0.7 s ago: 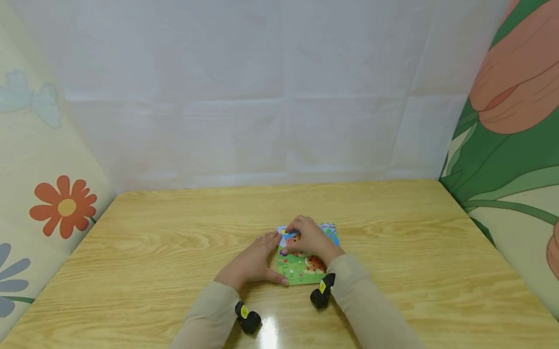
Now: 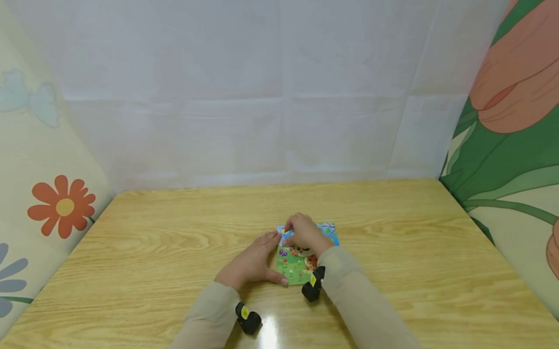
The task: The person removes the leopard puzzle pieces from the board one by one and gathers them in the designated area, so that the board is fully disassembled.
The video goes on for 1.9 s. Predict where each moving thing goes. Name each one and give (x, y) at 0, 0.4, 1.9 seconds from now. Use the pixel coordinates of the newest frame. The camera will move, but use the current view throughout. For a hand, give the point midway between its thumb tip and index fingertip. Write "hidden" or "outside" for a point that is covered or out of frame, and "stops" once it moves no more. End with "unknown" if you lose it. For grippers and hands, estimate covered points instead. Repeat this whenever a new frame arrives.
puzzle piece with sky, yellow butterfly and leopard ear: (288, 235) (287, 233) (307, 222)
right hand: (266, 237) (267, 236) (283, 216)

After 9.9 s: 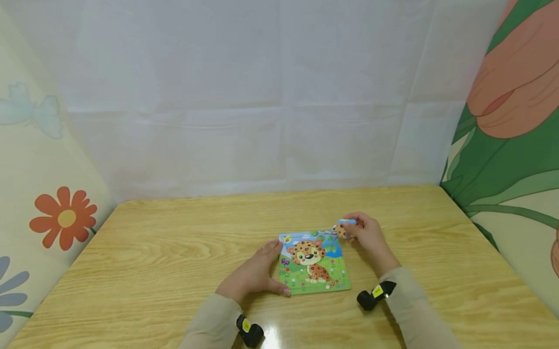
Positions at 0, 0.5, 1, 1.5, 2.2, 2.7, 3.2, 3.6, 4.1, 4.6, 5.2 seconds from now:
puzzle piece with spotted leopard forehead: (345, 229) (364, 226) (371, 228) (368, 229) (366, 231) (369, 231) stops
right hand: (325, 221) (342, 218) (350, 220) (349, 222) (352, 217) (334, 221) (313, 233) (303, 240) stops

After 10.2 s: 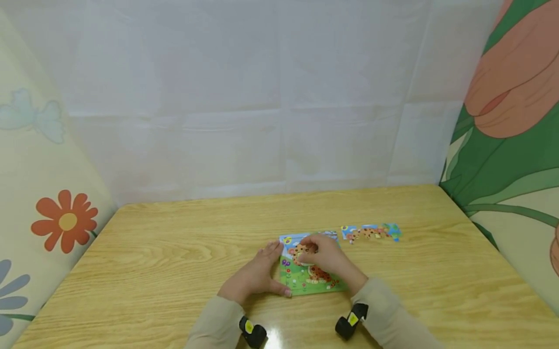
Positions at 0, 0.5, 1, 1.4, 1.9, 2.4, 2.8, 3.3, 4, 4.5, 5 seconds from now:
puzzle piece with purple butterfly and leopard cheek: (293, 261) (293, 261) (293, 259) (294, 258) (293, 256) (301, 251) (318, 246) (336, 244) (354, 248) stops
right hand: (281, 249) (275, 256) (274, 258) (274, 258) (271, 254) (281, 245) (299, 240) (318, 239) (335, 239) (338, 242) (339, 244)

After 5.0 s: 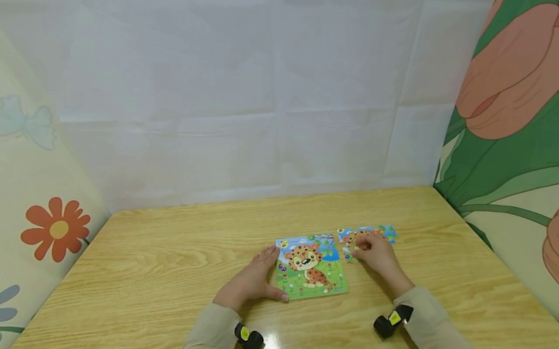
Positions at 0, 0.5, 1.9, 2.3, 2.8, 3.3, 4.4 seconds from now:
puzzle piece with leopard nose and mouth: (308, 265) (308, 265) (308, 265) (308, 262) (309, 258) (310, 257) (324, 246)
right hand: (336, 246) (329, 236) (285, 255) (286, 258) (286, 258) (286, 256) (298, 242)

